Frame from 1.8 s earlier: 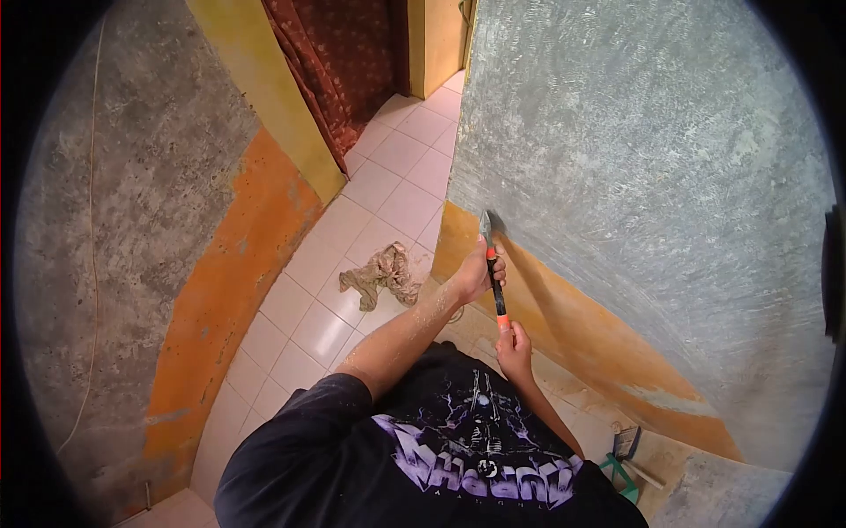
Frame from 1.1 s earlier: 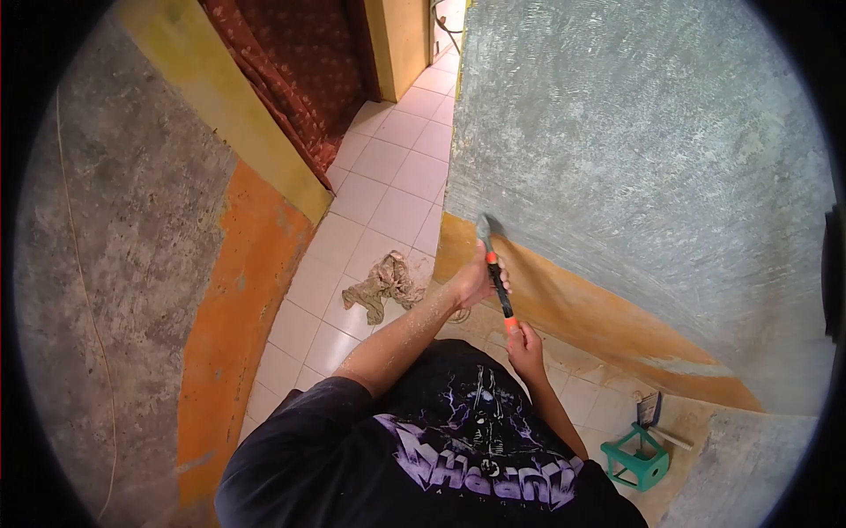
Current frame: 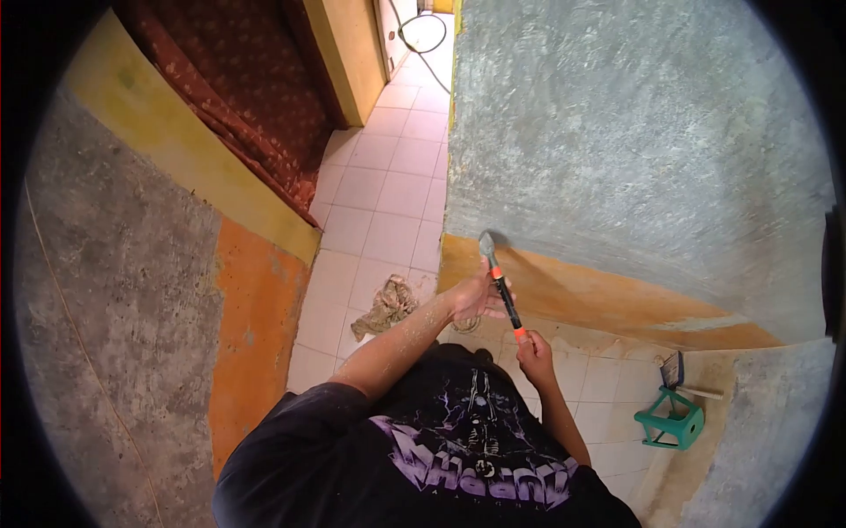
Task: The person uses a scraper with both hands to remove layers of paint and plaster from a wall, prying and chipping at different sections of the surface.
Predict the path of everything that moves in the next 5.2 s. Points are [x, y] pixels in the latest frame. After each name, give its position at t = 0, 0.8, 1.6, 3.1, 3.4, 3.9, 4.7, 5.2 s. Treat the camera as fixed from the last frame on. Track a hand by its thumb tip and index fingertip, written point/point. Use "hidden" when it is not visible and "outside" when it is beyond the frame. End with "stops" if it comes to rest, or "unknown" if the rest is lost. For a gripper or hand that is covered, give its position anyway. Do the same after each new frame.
scraper with black and orange handle: [506, 298] [509, 300] [501, 295] [476, 290] [502, 296] [509, 300] [515, 298] [517, 296]
left hand: [484, 255]/[509, 286] [486, 255]/[511, 288] [475, 253]/[503, 284] [449, 249]/[477, 280] [481, 254]/[506, 290] [486, 256]/[512, 291] [491, 258]/[518, 290] [492, 258]/[521, 289]

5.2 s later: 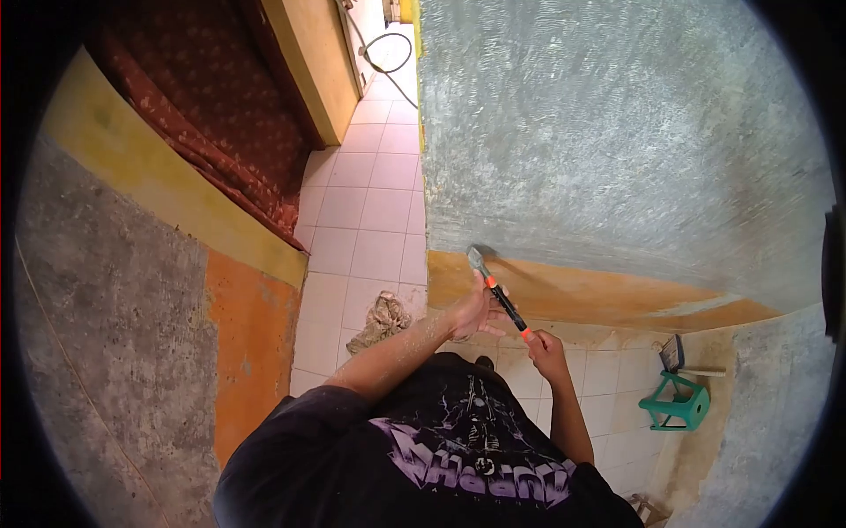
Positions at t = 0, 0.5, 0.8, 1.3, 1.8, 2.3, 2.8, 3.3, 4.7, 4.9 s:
scraper with black and orange handle: [506, 305] [499, 304] [471, 300] [507, 327] [613, 415] [678, 394] [716, 389] [739, 387] [757, 331] [757, 331]
left hand: [478, 270]/[510, 297] [468, 267]/[502, 300] [440, 264]/[476, 294] [488, 287]/[511, 325] [621, 379]/[620, 411] [688, 356]/[691, 369] [733, 358]/[732, 372] [752, 362]/[751, 372] [762, 313]/[760, 314] [763, 313]/[761, 313]
right hand: [529, 336]/[527, 347] [519, 338]/[518, 348] [495, 332]/[495, 342] [518, 364]/[514, 372] [607, 441]/[597, 444] [665, 423]/[659, 420] [699, 414]/[694, 412] [727, 408]/[724, 406] [755, 344]/[751, 348] [754, 343]/[751, 348]

